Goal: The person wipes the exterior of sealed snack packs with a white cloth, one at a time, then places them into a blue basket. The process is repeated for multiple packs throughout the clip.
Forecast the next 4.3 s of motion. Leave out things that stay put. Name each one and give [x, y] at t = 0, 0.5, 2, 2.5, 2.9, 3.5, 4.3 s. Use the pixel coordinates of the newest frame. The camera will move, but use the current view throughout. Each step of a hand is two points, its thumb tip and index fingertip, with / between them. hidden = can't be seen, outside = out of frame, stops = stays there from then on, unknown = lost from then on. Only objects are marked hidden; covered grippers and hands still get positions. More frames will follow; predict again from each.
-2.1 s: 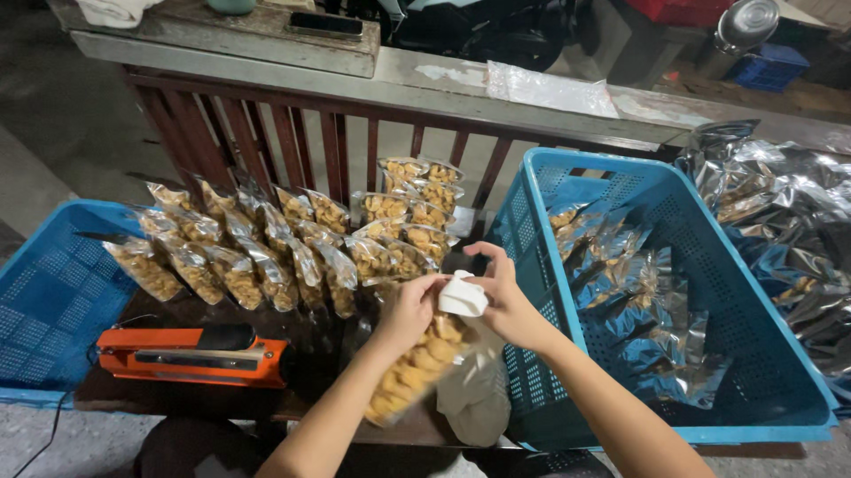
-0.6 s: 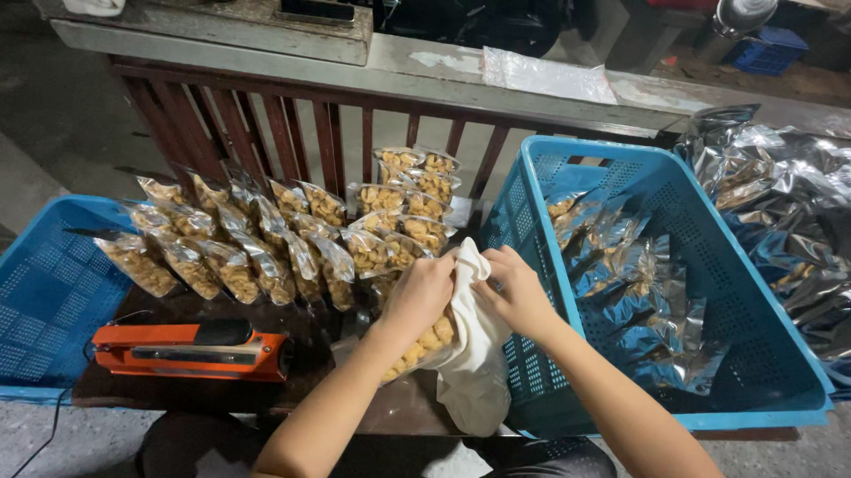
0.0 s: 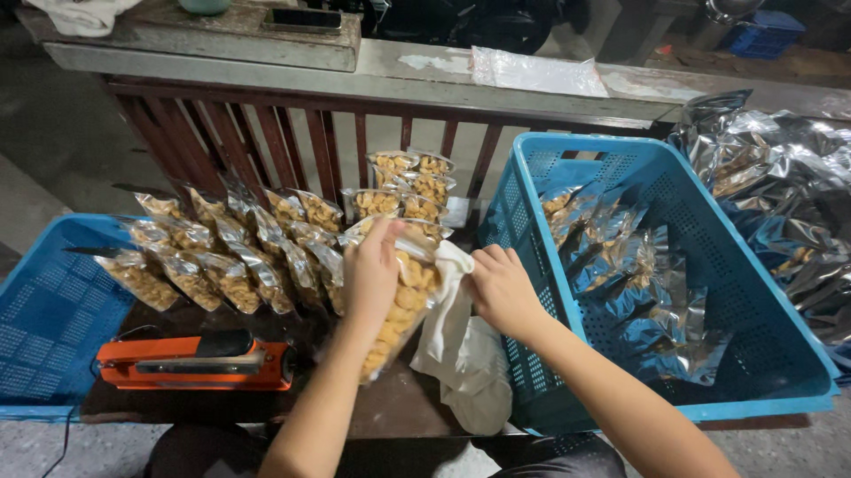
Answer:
white cloth: [459, 339] [469, 337] [482, 272] [486, 296] [477, 306] [456, 323] [457, 319]
clear and foil snack pack: [399, 303] [436, 270] [463, 225] [453, 228] [401, 200] [392, 210] [447, 239]
left hand: [394, 231]/[399, 221] [457, 281]/[421, 233] [457, 222]/[469, 208] [476, 229]/[459, 213] [360, 181]/[403, 178] [358, 210]/[384, 190] [419, 255]/[467, 243]
right hand: [466, 281]/[466, 270] [492, 267]/[482, 248] [475, 260]/[485, 228] [478, 270]/[483, 251] [465, 278]/[471, 232] [454, 298]/[449, 250] [445, 289]/[481, 230]

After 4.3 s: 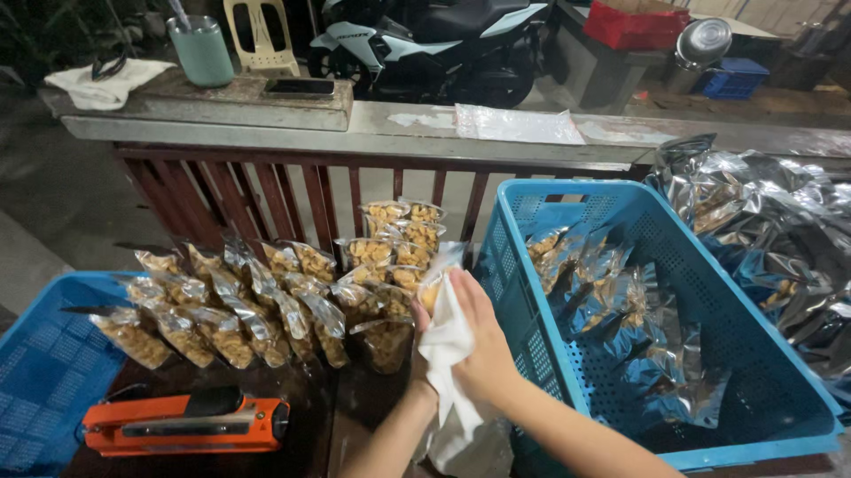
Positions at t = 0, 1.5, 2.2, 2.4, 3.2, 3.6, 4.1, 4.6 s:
white cloth: [449, 365] [511, 337] [516, 328] [516, 318] [522, 321] [571, 305] [654, 350] [622, 352]
clear and foil snack pack: [436, 285] [501, 246] [467, 232] [460, 242] stops
left hand: [411, 302]/[458, 288] [499, 229]/[506, 201] [463, 213]/[478, 210] [450, 221]/[463, 219] [517, 297]/[522, 263] [559, 218]/[572, 200] [639, 294]/[629, 294] [559, 154]/[556, 144]
right hand: [436, 335]/[468, 275] [556, 248]/[543, 230] [549, 261]/[541, 260] [547, 258]/[541, 259] [533, 259]/[539, 252] [692, 261]/[647, 249] [774, 249]/[761, 241] [729, 222]/[725, 198]

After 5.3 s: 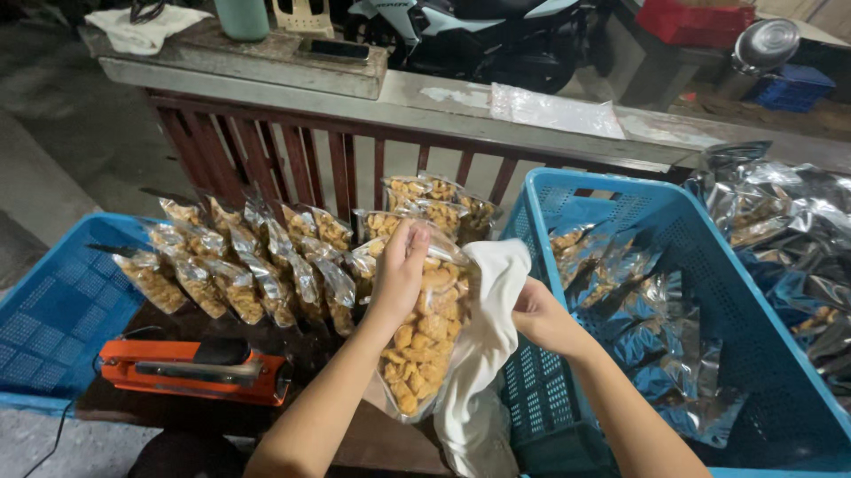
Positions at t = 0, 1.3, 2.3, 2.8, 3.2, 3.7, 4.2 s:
white cloth: [485, 339] [461, 288] [459, 313] [461, 324] [461, 313] [470, 350] [481, 329]
clear and foil snack pack: [423, 329] [449, 382] [429, 406] [409, 382] [429, 404] [415, 352] [428, 357]
left hand: [426, 230]/[430, 234] [442, 298]/[453, 298] [424, 312]/[442, 295] [395, 278]/[408, 283] [438, 319]/[450, 311] [415, 295]/[418, 300] [431, 306]/[429, 303]
right hand: [494, 309]/[482, 284] [473, 306]/[470, 287] [459, 332]/[447, 315] [471, 327]/[470, 313] [470, 334]/[470, 328] [489, 302]/[480, 292] [501, 256]/[494, 251]

